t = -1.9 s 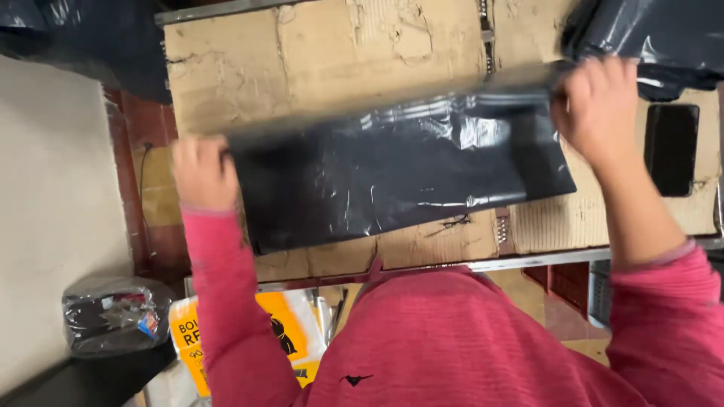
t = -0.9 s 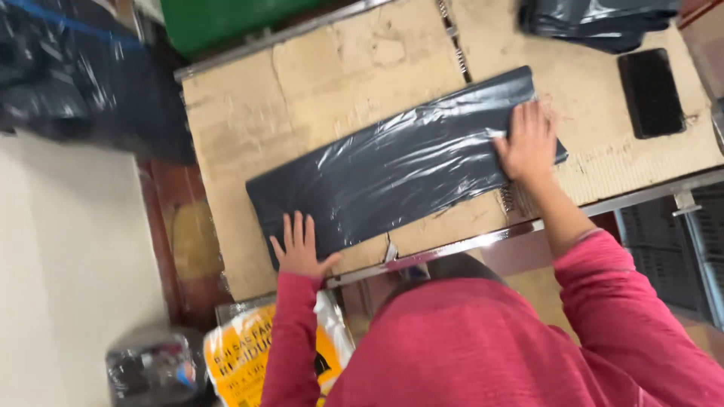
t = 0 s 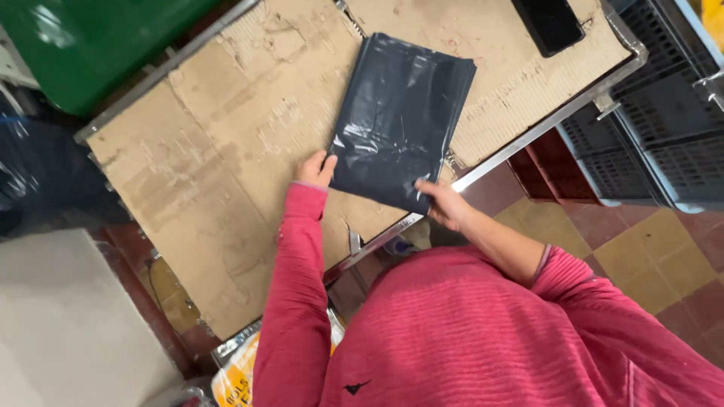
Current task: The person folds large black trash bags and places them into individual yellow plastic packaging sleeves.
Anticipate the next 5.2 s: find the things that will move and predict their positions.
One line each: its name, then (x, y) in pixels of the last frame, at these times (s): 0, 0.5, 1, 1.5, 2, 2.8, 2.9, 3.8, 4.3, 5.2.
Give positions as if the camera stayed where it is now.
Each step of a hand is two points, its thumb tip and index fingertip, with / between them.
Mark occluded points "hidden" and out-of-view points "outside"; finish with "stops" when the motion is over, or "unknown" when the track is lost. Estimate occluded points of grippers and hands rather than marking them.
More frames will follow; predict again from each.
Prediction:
black trash bag: (402, 122) (381, 155) (384, 171) (373, 156) (364, 163) (308, 286) (312, 266) (349, 186) (302, 247) (346, 295)
yellow printed packaging sleeve: (251, 373) (251, 373) (251, 373) outside outside outside outside (134, 287) (123, 308) (221, 334)
left hand: (328, 152)/(327, 155) (354, 131)/(332, 121) (301, 335)/(295, 330) (306, 349)/(304, 348) (301, 346)/(301, 340) (193, 337)/(192, 333) (212, 280)/(211, 278) (266, 258)/(248, 251) (241, 276)/(235, 272) (313, 339)/(311, 332)
right hand: (425, 175)/(411, 174) (444, 160)/(453, 147) (404, 132)/(404, 125) (391, 129)/(392, 117) (386, 146)/(393, 133) (334, 249)/(324, 244) (345, 237)/(335, 231) (398, 186)/(396, 172) (325, 206)/(323, 204) (399, 257)/(401, 253)

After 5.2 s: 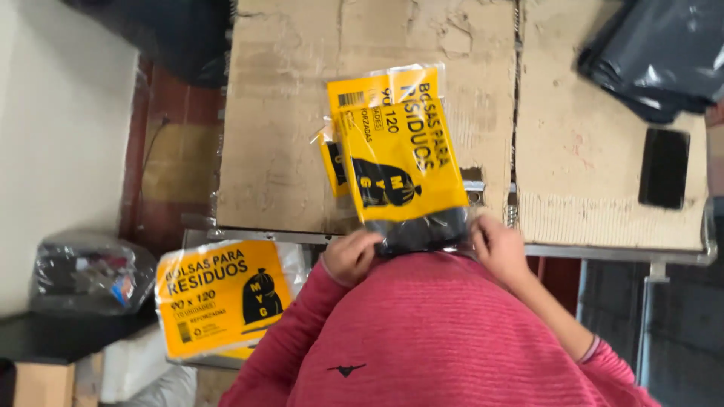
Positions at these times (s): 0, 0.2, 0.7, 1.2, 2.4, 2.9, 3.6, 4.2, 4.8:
black trash bag: (416, 226) (455, 170) (689, 168) hidden hidden hidden hidden hidden hidden
black trash bag: hidden hidden hidden hidden (481, 35) (475, 78) (455, 55) (432, 118) (424, 101)
yellow printed packaging sleeve: (398, 147) (424, 126) (693, 145) outside hidden hidden hidden hidden hidden
yellow printed packaging sleeve: (333, 161) (333, 161) (400, 111) (383, 124) (423, 39) stops
left hand: (370, 242)/(379, 232) (433, 184)/(450, 183) (424, 168)/(420, 140) (418, 119)/(406, 96) (407, 154)/(411, 118) outside (288, 155)/(277, 158) (285, 136)/(270, 139) (389, 51)/(378, 19)
right hand: (475, 228)/(477, 226) (454, 218)/(504, 152) (713, 210)/outside outside (641, 113)/(688, 103) (663, 170)/(661, 147) (591, 166)/(582, 170) (586, 156)/(571, 161) (551, 22)/(593, 5)

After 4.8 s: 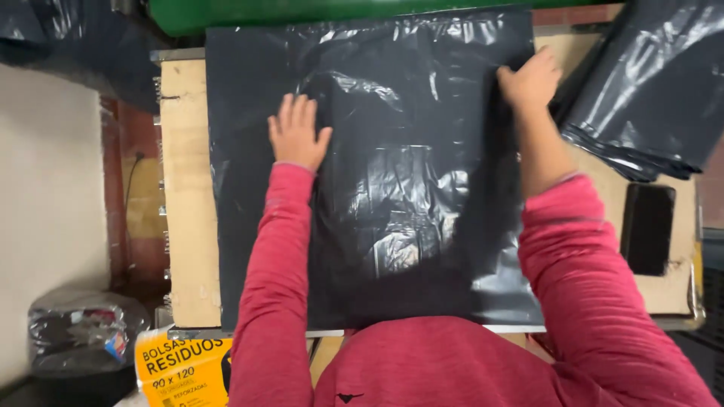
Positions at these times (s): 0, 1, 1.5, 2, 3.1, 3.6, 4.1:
black trash bag: (373, 170) (382, 224) (395, 206) (419, 221) (435, 220) (450, 249) (522, 237)
left hand: (327, 129)/(310, 100) (209, 145)/(198, 129) (186, 178)/(175, 173) (347, 254)/(344, 229) (303, 285)/(308, 271) (401, 210)/(400, 233) (451, 204)/(434, 194)
right hand: (503, 70)/(546, 49) (549, 130)/(533, 121) unknown

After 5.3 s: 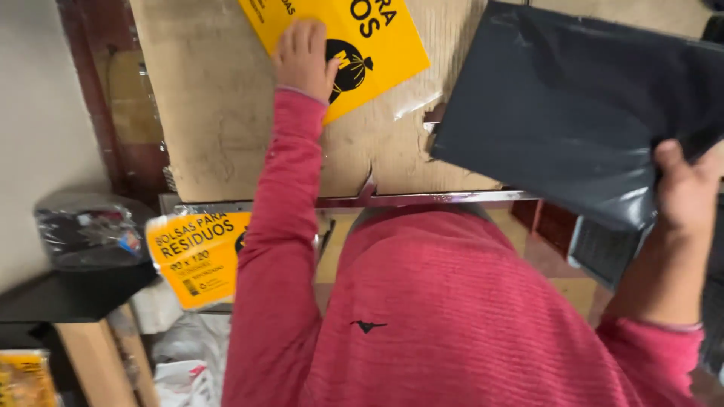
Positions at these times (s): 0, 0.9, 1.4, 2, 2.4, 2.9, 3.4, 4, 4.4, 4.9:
black trash bag: (583, 113) (465, 150) (396, 147) (373, 132) (380, 151) (432, 211) (643, 322) outside hidden hidden
yellow printed packaging sleeve: (337, 40) (342, 33) (333, 7) outside (324, 24) (411, 131) (641, 286) outside outside outside
left hand: (342, 74)/(324, 39) (343, 112)/(333, 91) (292, 91)/(281, 84) (266, 94)/(253, 82) (303, 154)/(300, 135) (374, 242)/(384, 233) (357, 200)/(350, 201) (391, 38)/(395, 35) outside outside
right hand: (657, 149)/(677, 114) (530, 169)/(527, 157) (456, 206)/(454, 216) (410, 44)/(414, 51) (441, 97)/(441, 100) (512, 198)/(517, 200) (705, 342)/outside outside (545, 128)/(553, 124) (539, 113)/(541, 115)

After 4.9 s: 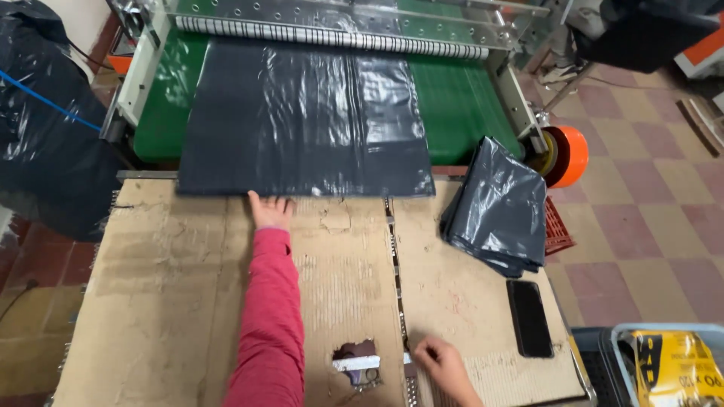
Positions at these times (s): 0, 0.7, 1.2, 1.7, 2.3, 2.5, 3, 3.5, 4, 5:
black trash bag: (308, 119) (286, 364) (337, 247) (320, 254) (310, 329) (316, 319) (337, 308) (320, 345) (324, 342) (289, 372)
left hand: (254, 190)/(269, 186) (172, 403)/(164, 393) (194, 204)/(164, 165) (176, 355)/(161, 353) (180, 389)/(138, 387) (288, 306)/(269, 276) (202, 244)/(236, 238) (171, 283)/(161, 272) (200, 269)/(201, 264) (269, 366)/(246, 328)
right hand: (418, 349)/(421, 351) (482, 380)/(487, 369) (483, 254)/(480, 256) (462, 316)/(469, 321) (447, 353)/(455, 345) (412, 255)/(425, 235) (447, 229)/(449, 216) (470, 271)/(461, 274) (423, 247)/(425, 241) (351, 363)/(365, 324)

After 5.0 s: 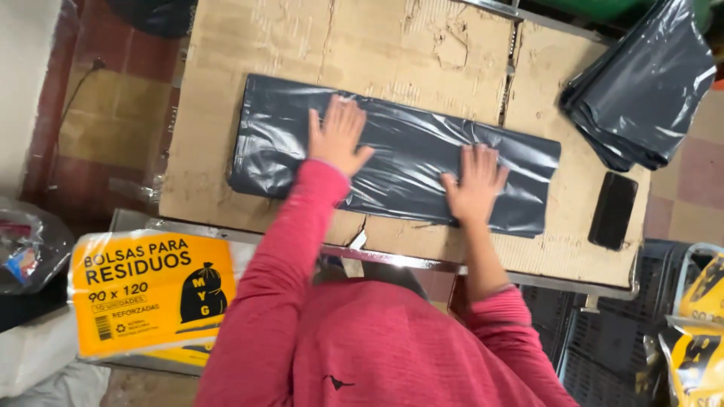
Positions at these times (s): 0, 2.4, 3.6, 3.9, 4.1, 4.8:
black trash bag: (396, 156) hidden (336, 217) (377, 162) (398, 150) (450, 243)
yellow printed packaging sleeve: (156, 292) (145, 276) (230, 152) (329, 96) (363, 88) (358, 95)
left hand: (371, 149)/(360, 107) (254, 277)/(246, 272) (302, 184)/(306, 180) (359, 221)/(357, 177) (352, 176)/(355, 167) (372, 159)/(358, 157)

